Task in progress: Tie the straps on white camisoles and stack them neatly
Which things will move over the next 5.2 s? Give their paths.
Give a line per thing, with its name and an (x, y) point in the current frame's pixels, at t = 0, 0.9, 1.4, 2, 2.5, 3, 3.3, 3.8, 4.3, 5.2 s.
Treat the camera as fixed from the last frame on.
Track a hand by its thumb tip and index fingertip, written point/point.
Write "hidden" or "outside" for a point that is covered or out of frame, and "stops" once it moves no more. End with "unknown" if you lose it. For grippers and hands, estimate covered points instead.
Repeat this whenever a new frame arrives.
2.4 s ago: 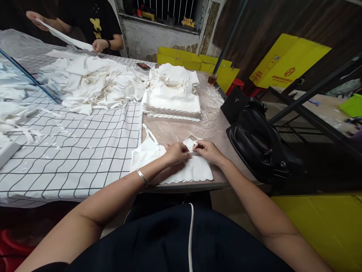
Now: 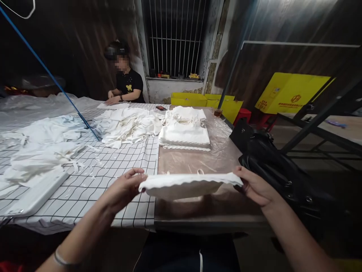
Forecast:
white camisole: (191, 184) (186, 133) stops
white camisole: hidden hidden hidden (135, 131) (126, 119) (150, 154) (178, 183) (188, 187) (184, 191) (186, 185)
left hand: (149, 175)/(143, 174) (165, 136)/(163, 134) (173, 130)/(170, 126) (141, 131)/(141, 130) (125, 105)/(123, 109) (146, 104)/(140, 110) (180, 138)/(177, 140) (163, 153)/(164, 152) (156, 209)/(160, 212) (182, 153)/(176, 152)
right hand: (231, 171)/(237, 174) (206, 138)/(210, 137) (194, 132)/(198, 128) (207, 145)/(210, 136) (208, 167)/(212, 156) (184, 176)/(186, 165) (185, 173)/(184, 155) (197, 171)/(200, 166) (217, 201)/(216, 201) (184, 168)/(183, 159)

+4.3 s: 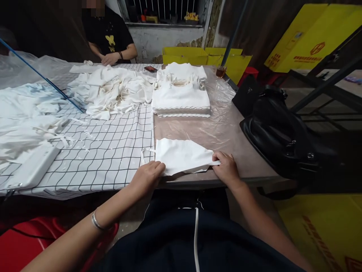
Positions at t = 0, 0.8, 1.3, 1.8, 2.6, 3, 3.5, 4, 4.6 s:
white camisole: (183, 156) (185, 150) (189, 104) (201, 96) (192, 154) (193, 159) (190, 159) (190, 160) (194, 158)
left hand: (156, 174)/(160, 176) (178, 117)/(171, 116) (166, 59)/(161, 64) (150, 46)/(144, 59) (166, 166)/(166, 169) (164, 178)/(162, 177) (163, 159)/(163, 158) (181, 172)/(182, 158) (181, 173)/(182, 158)
right hand: (215, 163)/(214, 163) (181, 134)/(180, 124) (218, 110)/(215, 107) (265, 62)/(267, 65) (231, 160)/(232, 163) (239, 168)/(238, 169) (219, 161)/(213, 155) (163, 129)/(167, 128) (167, 92)/(165, 92)

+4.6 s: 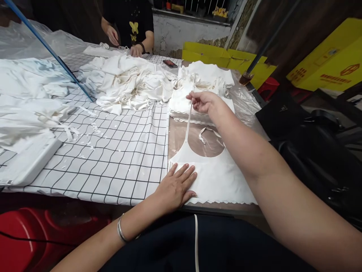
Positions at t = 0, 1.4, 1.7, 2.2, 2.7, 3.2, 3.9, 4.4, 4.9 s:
white camisole: (212, 178) (208, 183) (205, 182) (206, 181) (206, 183) (207, 184) (210, 183) (207, 179) (203, 182)
left hand: (195, 194)/(197, 174) (200, 136)/(204, 143) (193, 132)/(193, 142) (194, 170)/(189, 166) (196, 169)/(193, 169) (195, 169)/(192, 171) (197, 182)/(197, 170) (198, 217)/(199, 188) (199, 151)/(197, 151)
right hand: (190, 94)/(189, 95) (211, 195)/(206, 195) (212, 182)/(208, 181) (209, 152)/(210, 151) (199, 162)/(203, 163) (199, 166)/(204, 167) (195, 156)/(197, 154) (182, 126)/(180, 128) (216, 184)/(215, 171)

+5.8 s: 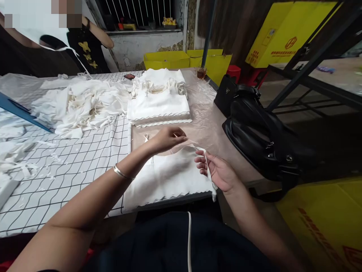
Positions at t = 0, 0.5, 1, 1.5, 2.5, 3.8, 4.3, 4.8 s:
left hand: (189, 143)/(187, 142) (190, 148)/(193, 148) (187, 144)/(190, 145) (189, 148)/(192, 142) (189, 162)/(193, 154) (193, 146)/(197, 148) (182, 158)/(177, 156) (185, 158)/(184, 160)
right hand: (204, 149)/(196, 153) (197, 151)/(198, 157) (193, 156)/(193, 157) (198, 166)/(201, 171) (197, 189)/(201, 200) (187, 158)/(189, 160) (189, 133)/(194, 133) (180, 149)/(182, 147)

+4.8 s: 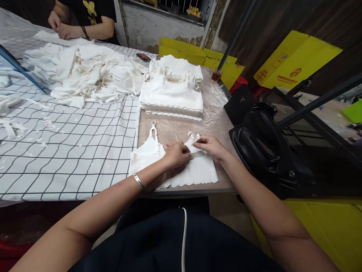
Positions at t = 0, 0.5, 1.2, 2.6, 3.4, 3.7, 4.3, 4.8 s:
white camisole: (176, 169) (176, 170) (170, 166) (176, 165) (182, 53) (175, 92) (172, 96) (177, 95)
left hand: (191, 155)/(189, 157) (190, 154)/(188, 157) (194, 171)/(194, 163) (141, 166)/(135, 172) (144, 51)/(141, 44) (149, 95)/(147, 92) (157, 88)/(155, 85) (126, 84)/(123, 83)
right hand: (191, 145)/(192, 143) (189, 151)/(189, 150) (193, 152)/(195, 152) (208, 166)/(216, 171) (213, 69)/(219, 66) (196, 104)/(204, 102) (187, 95)/(189, 92) (197, 119)/(199, 107)

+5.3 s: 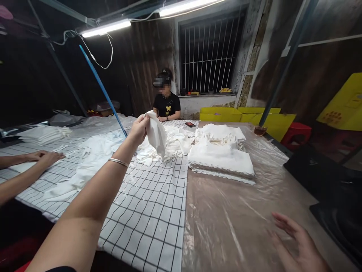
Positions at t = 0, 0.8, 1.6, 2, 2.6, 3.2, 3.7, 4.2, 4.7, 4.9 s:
white camisole: (157, 134) (239, 205) (239, 250) (246, 258) (247, 204) (223, 208) (234, 120) (231, 232) (229, 231) (228, 234)
left hand: (152, 113)/(151, 118) (234, 162)/(230, 155) (216, 254)/(213, 256) (208, 255)/(212, 254) (209, 164)/(214, 163) (225, 146)/(235, 148) (199, 90)/(193, 90) (186, 235)/(190, 232) (184, 238)/(187, 234) (184, 240)/(187, 232)

